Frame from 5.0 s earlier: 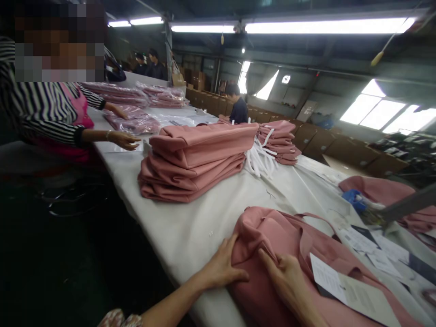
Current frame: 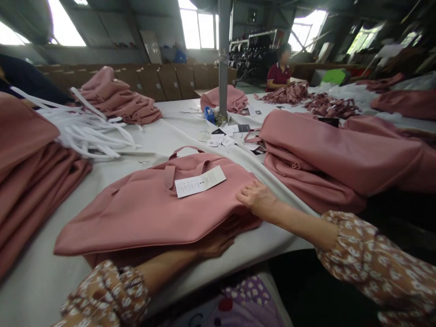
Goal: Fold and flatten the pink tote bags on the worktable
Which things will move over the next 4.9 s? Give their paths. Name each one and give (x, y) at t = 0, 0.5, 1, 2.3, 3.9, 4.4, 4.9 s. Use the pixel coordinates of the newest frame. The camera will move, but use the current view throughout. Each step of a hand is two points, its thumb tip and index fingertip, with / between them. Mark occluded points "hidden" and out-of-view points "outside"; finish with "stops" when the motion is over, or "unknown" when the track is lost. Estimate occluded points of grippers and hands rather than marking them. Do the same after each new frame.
pink tote bag with paper tag: (170, 207) (195, 202) (191, 204) (180, 204) (198, 239) (171, 233) (185, 218)
left hand: (232, 240)/(242, 226) (229, 241)/(227, 226) (116, 249)/(140, 222) (116, 233)/(93, 220) (144, 274)/(134, 245) (182, 303)/(176, 258) (198, 256)/(190, 238)
right hand: (248, 198)/(241, 199) (256, 209)/(240, 205) (256, 209)/(240, 207) (244, 192)/(257, 177) (259, 220)/(259, 196) unknown

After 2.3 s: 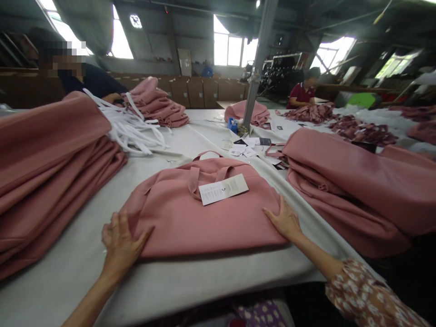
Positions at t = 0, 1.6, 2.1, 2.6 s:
pink tote bag with paper tag: (204, 209) (220, 247) (201, 236) (209, 223)
left hand: (147, 226)/(131, 210) (170, 272)/(165, 240) (208, 311)/(202, 262) (220, 266)/(211, 245)
right hand: (266, 207)/(281, 194) (281, 240)/(282, 214) unknown

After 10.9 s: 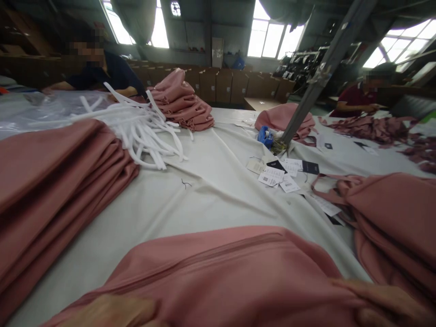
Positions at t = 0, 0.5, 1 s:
pink tote bag with paper tag: (218, 286) (211, 287) (199, 290)
right hand: (351, 303)/(335, 283) (317, 223)/(291, 209) (245, 307)/(231, 295)

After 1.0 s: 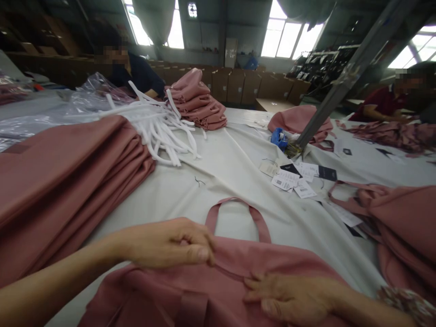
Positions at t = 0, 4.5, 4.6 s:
pink tote bag with paper tag: (221, 289) (225, 272) (225, 275)
left hand: (209, 264)/(209, 277) (205, 263)/(207, 232) (204, 262)/(207, 232)

